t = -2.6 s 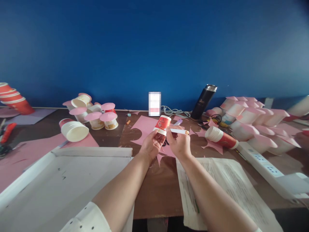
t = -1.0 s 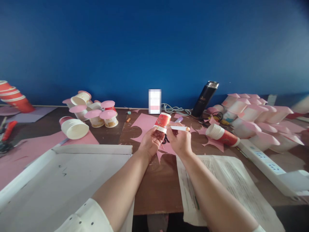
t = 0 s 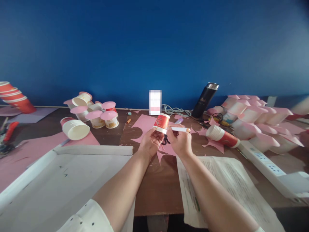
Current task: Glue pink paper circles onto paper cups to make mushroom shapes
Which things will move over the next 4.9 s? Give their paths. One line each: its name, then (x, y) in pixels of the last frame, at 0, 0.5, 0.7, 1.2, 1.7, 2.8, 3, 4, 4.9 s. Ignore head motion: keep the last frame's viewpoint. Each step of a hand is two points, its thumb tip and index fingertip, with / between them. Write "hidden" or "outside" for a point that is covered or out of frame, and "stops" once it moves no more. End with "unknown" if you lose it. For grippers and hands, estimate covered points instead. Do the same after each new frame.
white marker with orange end: (179, 129) (185, 127) (179, 129) (177, 127) hidden (177, 131) stops
left hand: (155, 128)/(155, 127) (155, 127)/(156, 126) (156, 127)/(157, 126) (164, 129)/(165, 127) (160, 129)/(159, 128) stops
right hand: (170, 128)/(168, 129) (179, 121)/(177, 119) (174, 122)/(168, 121) (171, 124)/(168, 122) unknown

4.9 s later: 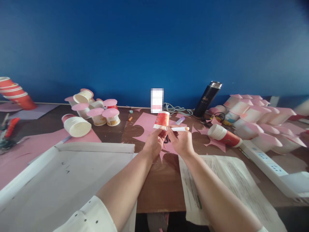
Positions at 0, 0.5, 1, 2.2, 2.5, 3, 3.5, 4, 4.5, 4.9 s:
red and white paper cup: (162, 121) (163, 120) (165, 119) (169, 121) (169, 121) (169, 122) (169, 121) (168, 121) stops
white marker with orange end: (178, 129) (180, 129) (186, 129) stops
left hand: (163, 127)/(163, 126) (163, 127)/(163, 126) (164, 128)/(165, 126) (170, 130)/(171, 128) (171, 131)/(172, 129) (171, 130)/(172, 129) (170, 130)/(171, 128) (168, 128)/(168, 126) (166, 128)/(166, 127) (164, 128)/(165, 128)
right hand: (168, 128)/(166, 129) (169, 128)/(167, 128) (176, 125)/(172, 123) stops

